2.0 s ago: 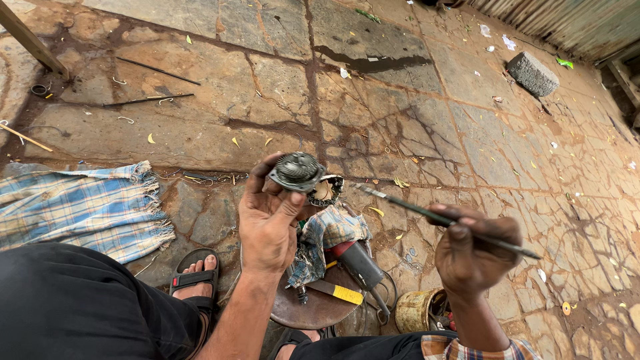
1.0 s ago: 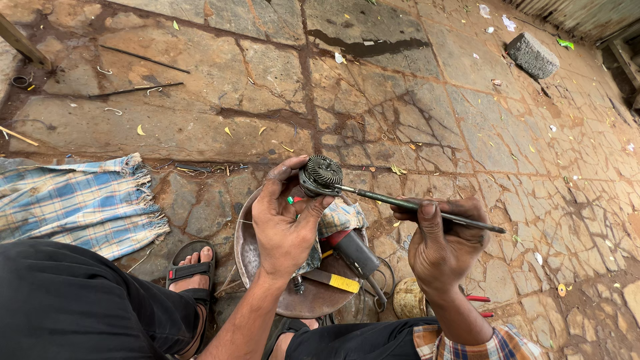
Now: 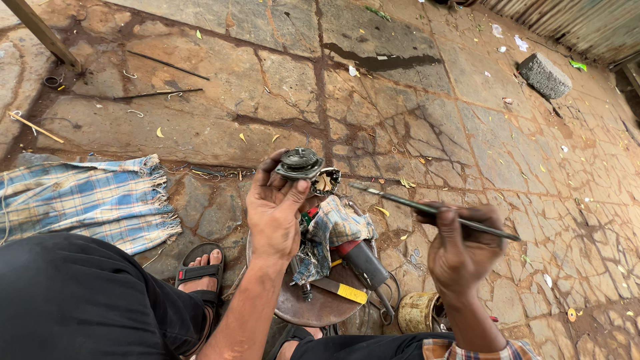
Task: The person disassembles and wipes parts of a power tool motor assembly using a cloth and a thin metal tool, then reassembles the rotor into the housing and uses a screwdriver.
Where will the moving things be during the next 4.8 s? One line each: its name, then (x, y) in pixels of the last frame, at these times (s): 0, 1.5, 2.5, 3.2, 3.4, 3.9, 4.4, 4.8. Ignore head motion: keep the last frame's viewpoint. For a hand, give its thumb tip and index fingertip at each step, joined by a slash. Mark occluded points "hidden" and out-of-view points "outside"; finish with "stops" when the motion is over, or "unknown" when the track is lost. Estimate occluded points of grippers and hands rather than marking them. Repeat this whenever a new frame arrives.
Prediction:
round bevel gear assembly: (299, 164) (222, 189) (229, 117) (193, 214) (194, 213) stops
thin long metal tool: (435, 212) (442, 228) (392, 220) (406, 196) (409, 193) (412, 188) (361, 184) (379, 215)
small greasy checked rag: (328, 235) (328, 235) (328, 235) (328, 235) (328, 235) (323, 209) (332, 170) (312, 155)
left hand: (305, 182)/(286, 154) (225, 188)/(216, 180) (211, 126)/(225, 114) (207, 209)/(171, 207) (208, 196)/(174, 193) (320, 198)/(314, 188) (292, 156)/(312, 148) (280, 160)/(291, 137)
right hand: (451, 212)/(460, 213) (448, 201)/(455, 208) (394, 194)/(400, 197) (410, 174)/(410, 182) (413, 175)/(416, 180) (417, 177)/(420, 180) (393, 175)/(383, 172) (380, 200)/(381, 191)

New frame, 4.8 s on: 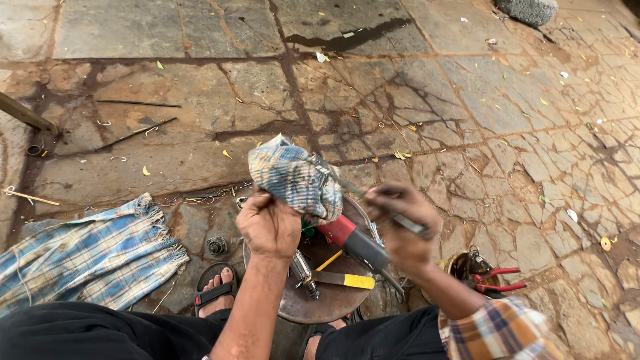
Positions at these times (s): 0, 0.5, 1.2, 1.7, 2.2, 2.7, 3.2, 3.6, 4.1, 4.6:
round bevel gear assembly: (216, 246) (216, 246) (216, 246) (216, 246) (216, 246) (236, 239) (265, 230) (300, 218) (275, 242) hidden
thin long metal tool: (385, 210) (337, 242) (340, 226) (299, 283) (309, 302) stops
small greasy checked rag: (294, 178) (302, 194) (137, 174) (179, 131) (116, 119) (132, 140) (153, 168) (177, 198) (260, 259) (250, 261)
left hand: (266, 189)/(270, 162) (290, 183)/(289, 175) (114, 182)/(115, 172) (58, 124)/(51, 113) (141, 203)/(139, 198) (233, 257)/(231, 255) (213, 241)/(210, 238) (140, 187)/(136, 169) (253, 224)/(248, 202) (238, 232)/(238, 208)
right hand: (374, 208)/(373, 199) (335, 243)/(336, 216) (361, 241)/(364, 238) (321, 304)/(331, 299) (205, 337)/(202, 316) (218, 222)/(224, 211) (247, 245)/(254, 222) (322, 235)/(317, 203) (268, 252)/(276, 213) (258, 258)/(265, 239)

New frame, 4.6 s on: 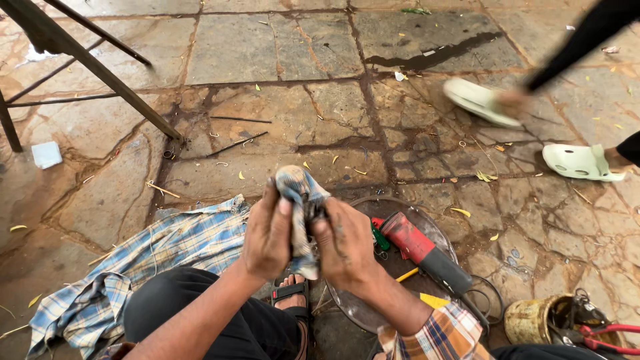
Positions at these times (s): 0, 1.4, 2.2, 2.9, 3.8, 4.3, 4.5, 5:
round bevel gear assembly: hidden hidden (329, 183) (351, 180) (345, 182) (342, 184) (334, 190) (323, 189)
small greasy checked rag: (302, 210) (322, 190) (326, 210) (304, 207) (325, 185) (273, 183) (275, 178) (286, 180)
left hand: (299, 202)/(300, 183) (317, 220)/(330, 199) (317, 236)/(336, 218) (297, 186)/(301, 178) (305, 214)/(327, 194) (255, 160)/(245, 144) (253, 160)/(248, 136) (274, 163)/(266, 156)
right hand: (313, 225)/(320, 212) (328, 220)/(335, 202) (330, 196)/(347, 194) (377, 168)/(355, 178) (349, 177)/(346, 188) (359, 170)/(353, 189) (347, 175)/(335, 194) (334, 181)/(339, 192)

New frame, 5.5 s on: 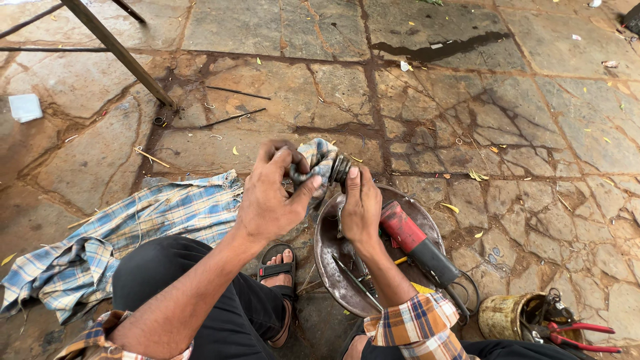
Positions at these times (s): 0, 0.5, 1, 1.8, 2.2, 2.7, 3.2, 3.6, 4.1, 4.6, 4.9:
round bevel gear assembly: (340, 170) (335, 178) (333, 188) hidden hidden (363, 171) (333, 177) (347, 175) (370, 156) (348, 170) (341, 167)
small greasy checked rag: (314, 165) (311, 173) (315, 231) (322, 204) (321, 212) (271, 163) (318, 169) (328, 167) (315, 189) (325, 169) (323, 203)
left hand: (315, 176)/(300, 171) (323, 193)/(321, 159) (318, 190)/(314, 166) (321, 187)/(309, 170) (303, 169)/(294, 154) (260, 141)/(248, 146) (323, 172)/(322, 155) (319, 197)/(335, 178) (314, 182)/(321, 167) (326, 182)/(327, 166) (323, 186)/(314, 177)
right hand: (355, 169)/(349, 176) (351, 169)/(338, 183) (342, 181)/(336, 198) (340, 184)/(323, 195) (341, 183)/(336, 203) (375, 185)/(391, 168) (352, 169)/(343, 187) (364, 170)/(349, 184) (391, 161)/(371, 165) (369, 168)/(355, 171) (360, 168)/(350, 172)

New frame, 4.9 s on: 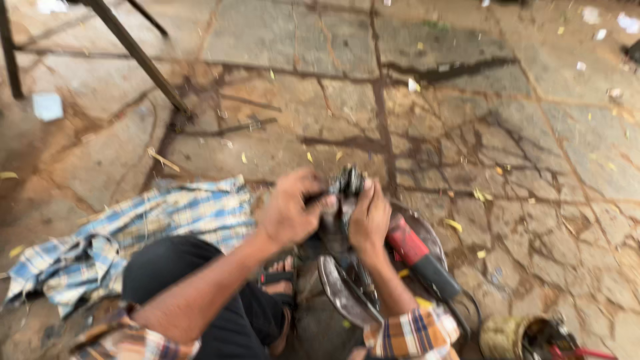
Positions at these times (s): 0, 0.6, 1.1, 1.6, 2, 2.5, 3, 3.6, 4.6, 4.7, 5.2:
round bevel gear assembly: (351, 183) (453, 212) (436, 240) (436, 237) (431, 237) (376, 257) (375, 262) (392, 260) stops
small greasy checked rag: (328, 215) (239, 200) (228, 206) stops
motor rotor with gear housing: (356, 249) (356, 249) (356, 249) (356, 249) (356, 249) (348, 249) (350, 255) (407, 209) (407, 224) (396, 214) (394, 223)
thin pale wire strand: hidden hidden hidden (266, 145) (264, 151) (261, 158) stops
left hand: (334, 201)/(326, 192) (242, 195)/(246, 166) (331, 231)/(327, 226) (250, 154)/(241, 145) (257, 167)/(257, 161) (358, 264)/(335, 278) (355, 255)/(346, 264) (418, 229)/(412, 198) (425, 229)/(409, 184) (408, 214)/(392, 178) (410, 220)/(393, 182)
right hand: (370, 184)/(358, 188) (463, 199)/(478, 220) (444, 234)/(461, 248) (440, 232)/(463, 247) (434, 233)/(456, 249) (378, 271)/(390, 261) (383, 272)/(386, 264) (406, 248)/(423, 217) (433, 262)/(412, 255) (438, 267)/(429, 244) (427, 252)/(409, 259)

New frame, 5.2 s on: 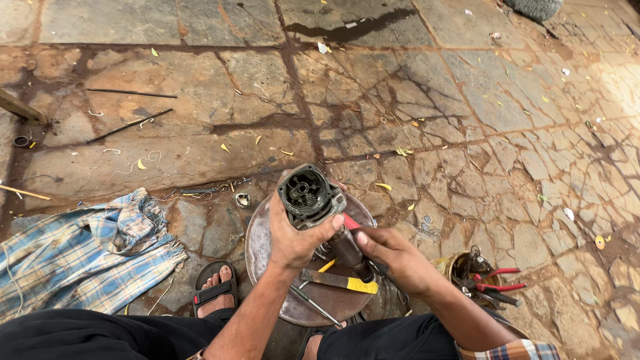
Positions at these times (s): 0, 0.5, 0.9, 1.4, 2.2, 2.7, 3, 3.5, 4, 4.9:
motor rotor with gear housing: (325, 219) (323, 209) (322, 210) (319, 214) (330, 231) (374, 235) (376, 236) (368, 234) (351, 223) (323, 227)
left hand: (341, 220)/(317, 176) (313, 202)/(300, 178) (299, 196)/(317, 182) (284, 190)/(305, 183) (260, 192)/(341, 197) (312, 211)/(360, 212) (315, 211)/(365, 218) (295, 207)/(340, 208) (284, 198)/(344, 201) (277, 196)/(340, 206)
right hand: (362, 236)/(346, 244) (346, 265)/(365, 218) (363, 260)/(373, 235) (362, 287)/(383, 248) (344, 272)/(369, 229) (355, 256)/(378, 204) (368, 243)/(380, 204) (363, 291)/(384, 233) (399, 256)/(421, 213) (395, 243)/(402, 205)

